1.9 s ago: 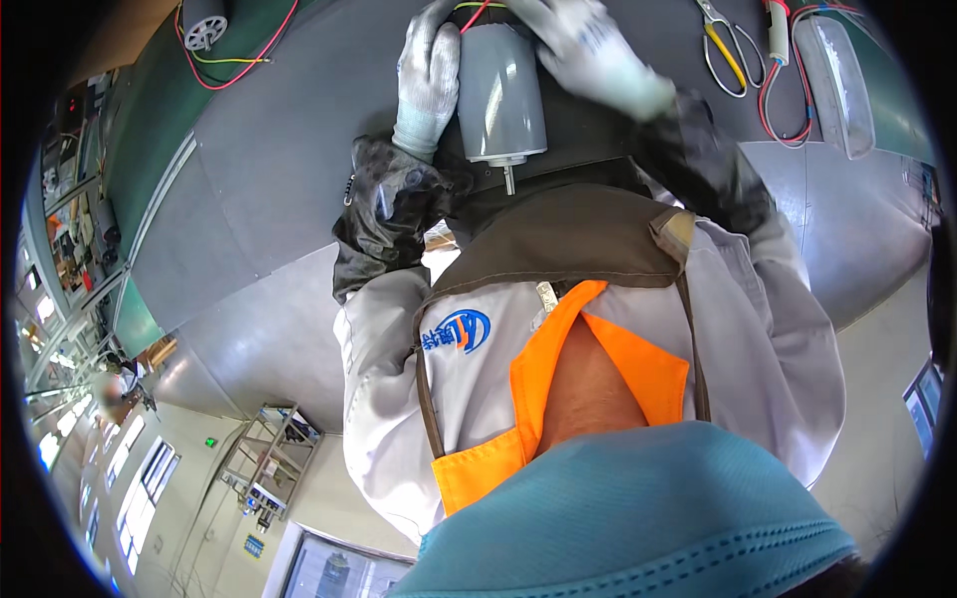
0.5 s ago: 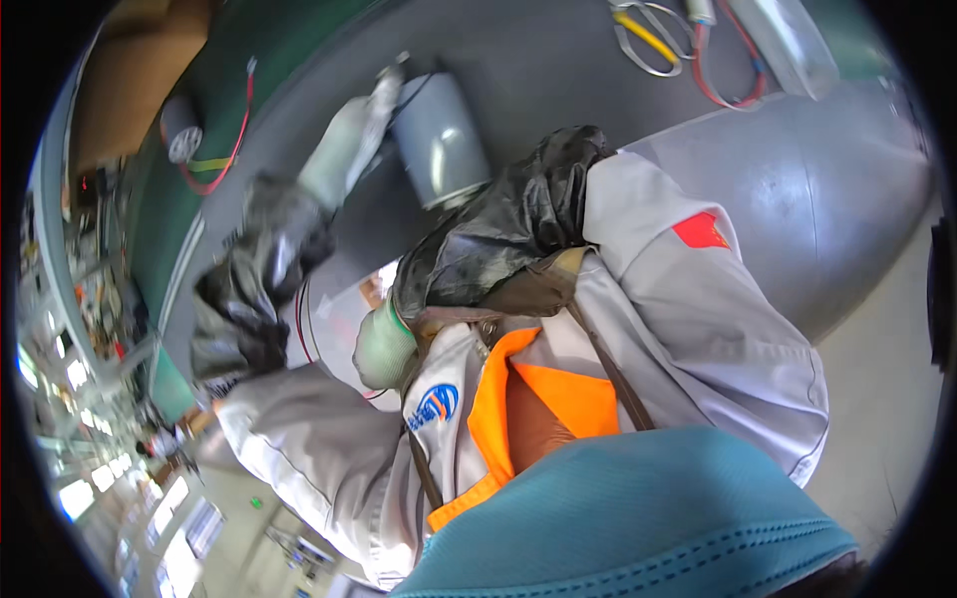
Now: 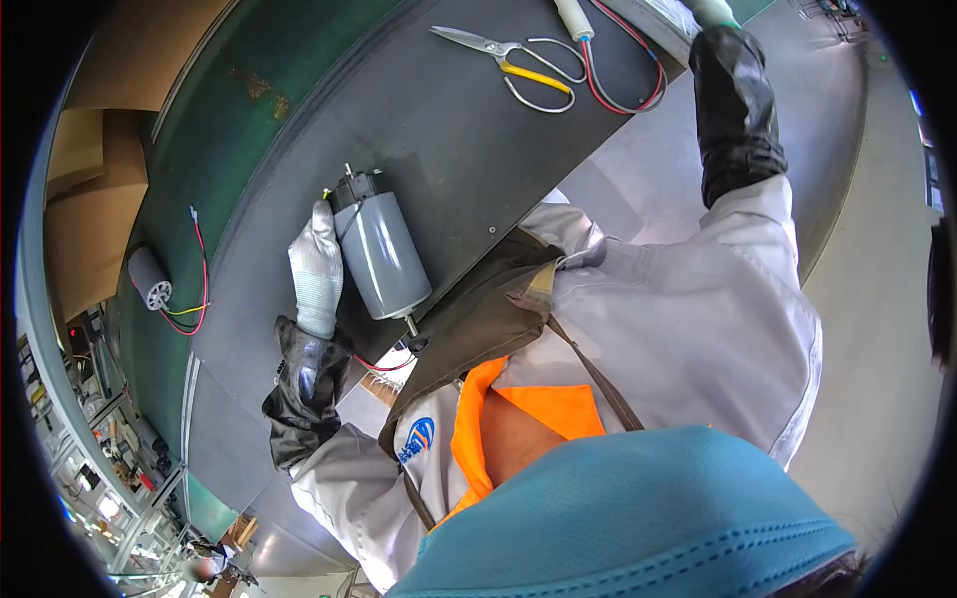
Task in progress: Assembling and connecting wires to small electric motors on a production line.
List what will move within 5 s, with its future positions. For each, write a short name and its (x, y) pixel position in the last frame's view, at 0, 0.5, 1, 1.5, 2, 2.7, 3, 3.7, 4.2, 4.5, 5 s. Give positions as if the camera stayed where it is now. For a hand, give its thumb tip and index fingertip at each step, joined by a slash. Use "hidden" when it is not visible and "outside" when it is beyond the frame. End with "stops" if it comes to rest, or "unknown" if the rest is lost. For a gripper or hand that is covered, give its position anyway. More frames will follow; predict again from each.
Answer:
gray cylindrical motor with wires: (380, 248) (391, 251) (408, 245) (403, 266) (411, 257) (429, 251) (443, 245) (440, 238) (440, 247) (436, 236) (434, 246)
scissors with a yellow handle: (505, 57) (505, 57) (505, 57) (505, 57) (505, 57) (505, 57) (505, 57) (505, 57) (505, 57) (525, 82) (558, 128)
white zip tie: hidden hidden (488, 121) (390, 221) (379, 220) hidden hidden (413, 158) (424, 144) (433, 135) (417, 174)
left hand: (318, 201)/(328, 237) (349, 211)/(350, 236) (368, 228)/(360, 246) (334, 222)/(366, 254) (357, 206)/(359, 204) (393, 182)/(393, 174) (399, 190)/(384, 163) (424, 192)/(411, 185) (420, 215)/(414, 202) (419, 190)/(399, 172) (353, 151)/(378, 130)
right hand: outside outside (499, 73)/(483, 70) (415, 220)/(398, 205) (381, 191)/(366, 185) (395, 181)/(382, 176) (428, 156)/(428, 153) (407, 96)/(387, 112) (350, 148)/(347, 158) (514, 77)/(508, 53) (570, 159)/(565, 117)

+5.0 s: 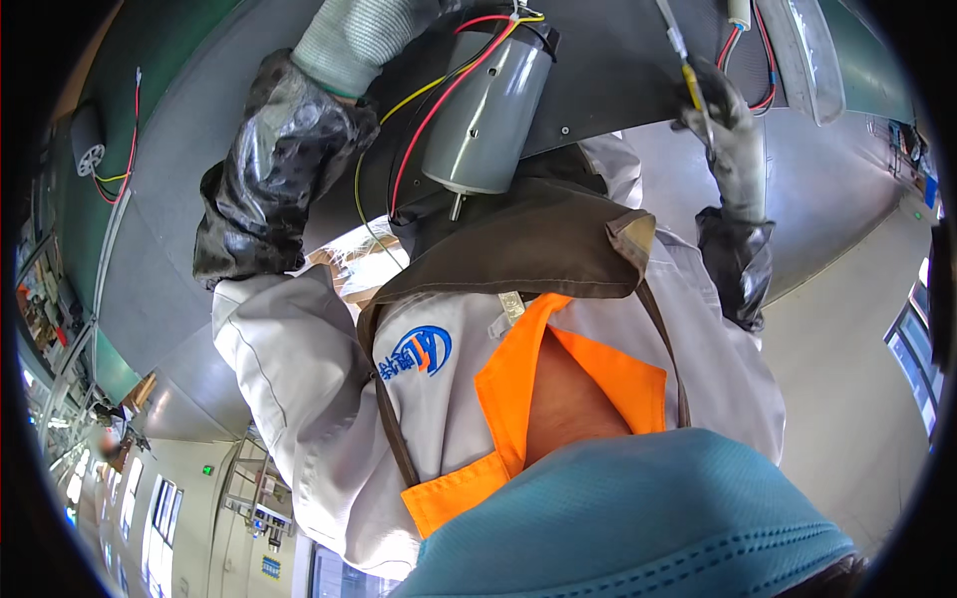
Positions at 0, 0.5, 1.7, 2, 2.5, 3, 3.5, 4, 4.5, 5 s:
scissors with a yellow handle: (686, 67) (615, 45) (668, 3) stops
red and white test probe: (739, 9) (739, 9) (739, 9) (739, 9) (739, 9) (739, 9) (739, 9) (739, 9) (739, 9) outside
blue test cable with black connector: hidden hidden hidden hidden (735, 67) (716, 114) (712, 106) (701, 104) outside outside
left hand: outside outside (284, 31)/(298, 10) (387, 200)/(409, 193) outside outside outside outside outside outside
right hand: (682, 105)/(693, 61) (606, 79)/(608, 26) outside unknown

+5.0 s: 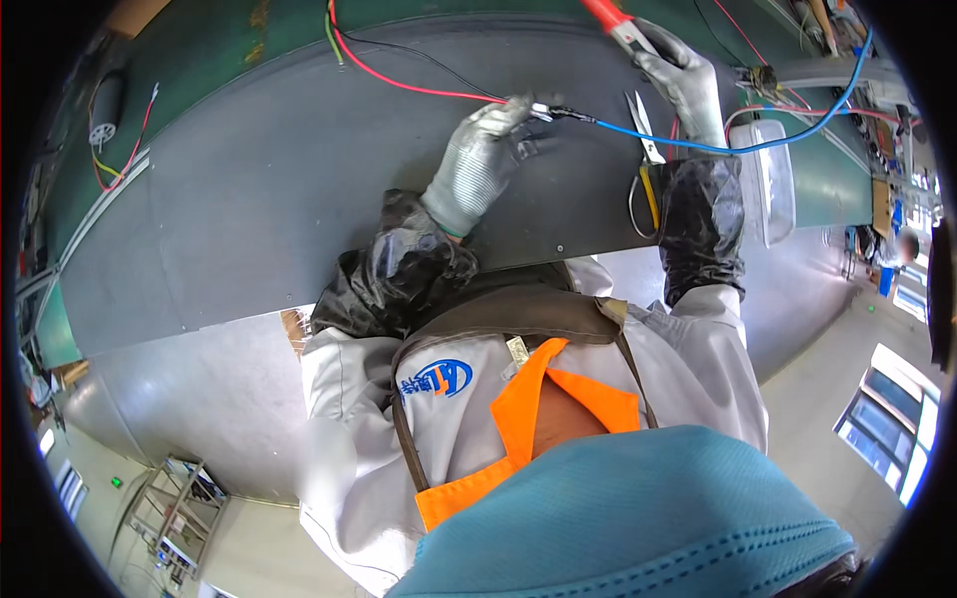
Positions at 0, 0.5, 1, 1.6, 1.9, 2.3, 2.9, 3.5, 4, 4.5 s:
gray cylindrical motor with wires: hidden hidden outside outside outside outside (529, 186) (481, 218) (514, 240) (511, 225)
red and white test probe: (618, 24) (574, 16) (723, 130) stops
blue test cable with black connector: (718, 149) (710, 129) (734, 142) (848, 63) (848, 63) (848, 63) hidden hidden hidden hidden
left hand: (514, 96)/(542, 98) (503, 96)/(536, 94) (501, 84)/(536, 102) (498, 10)/(500, 5) (512, 16)/(511, 12) (507, 3)/outside (437, 169)/(446, 147) (401, 175)/(404, 173) (425, 170)/(414, 107) (448, 130)/(422, 136)
right hand: (643, 55)/(644, 28) (606, 37)/(611, 23) (600, 160)/(576, 146) outside outside outside (514, 238)/(533, 148) (480, 128)/(473, 73) (367, 381)/(366, 352) (756, 159)/(747, 147)

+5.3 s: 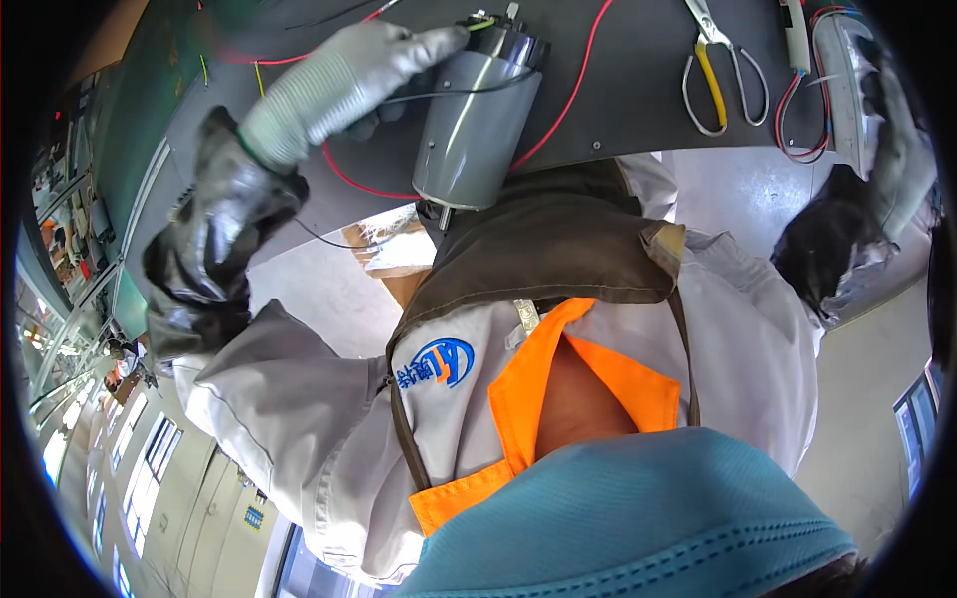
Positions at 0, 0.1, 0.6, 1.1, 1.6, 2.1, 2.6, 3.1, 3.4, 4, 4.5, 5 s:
gray cylindrical motor with wires: (477, 123) (473, 121) (464, 126) (466, 135) (486, 125) (501, 134) (519, 132) (529, 136) (511, 142) (517, 125) (519, 123) (514, 130)
scissors with a yellow handle: (709, 36) (709, 36) (709, 36) (709, 36) (709, 36) (709, 36) (709, 36) (709, 36) (709, 36) (719, 70) (667, 85) (733, 47)
white zip tie: hidden (689, 81) (485, 78) (428, 94) (498, 56) (522, 44) (545, 35) (557, 19) hidden hidden hidden hidden
left hand: (453, 44)/(424, 60) (438, 37)/(415, 64) (390, 49)/(409, 65) (406, 48)/(438, 39) (473, 27)/(472, 14) (516, 29)/(521, 13) (496, 53)/(482, 1) (540, 73)/(535, 55) (514, 97)/(542, 67) (563, 31)/(577, 21) outside (348, 128)/(352, 92)

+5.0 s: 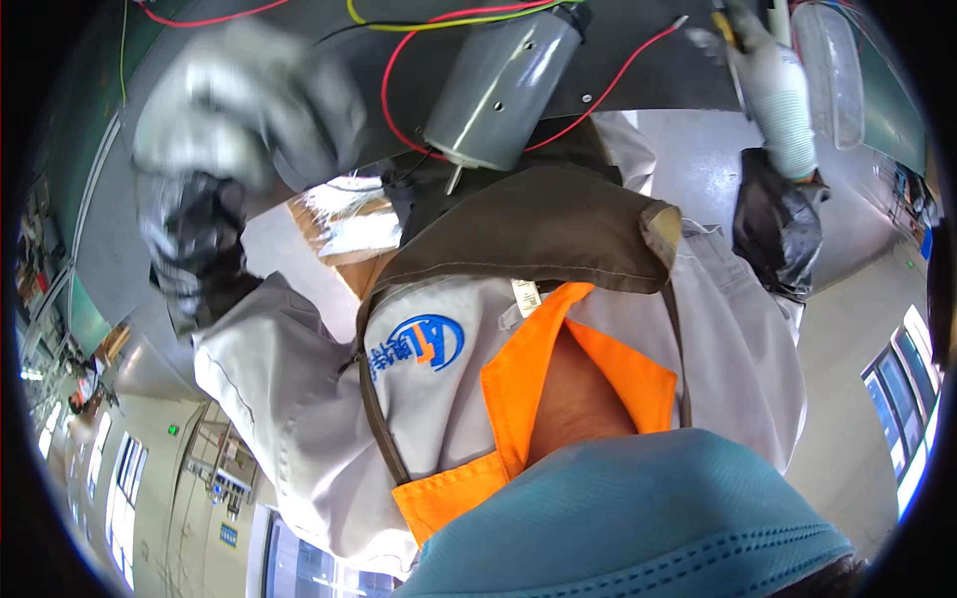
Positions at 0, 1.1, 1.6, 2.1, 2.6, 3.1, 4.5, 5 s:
scissors with a yellow handle: (724, 27) (752, 11) stops
red and white test probe: (779, 18) (779, 18) (779, 18) (779, 18) (779, 18) (779, 18) outside outside
blue test cable with black connector: hidden hidden (747, 63) (761, 126) (748, 127) (740, 128) outside outside
left hand: (317, 77)/(322, 41) (319, 41)/(348, 31) outside/(461, 8) outside outside outside outside outside

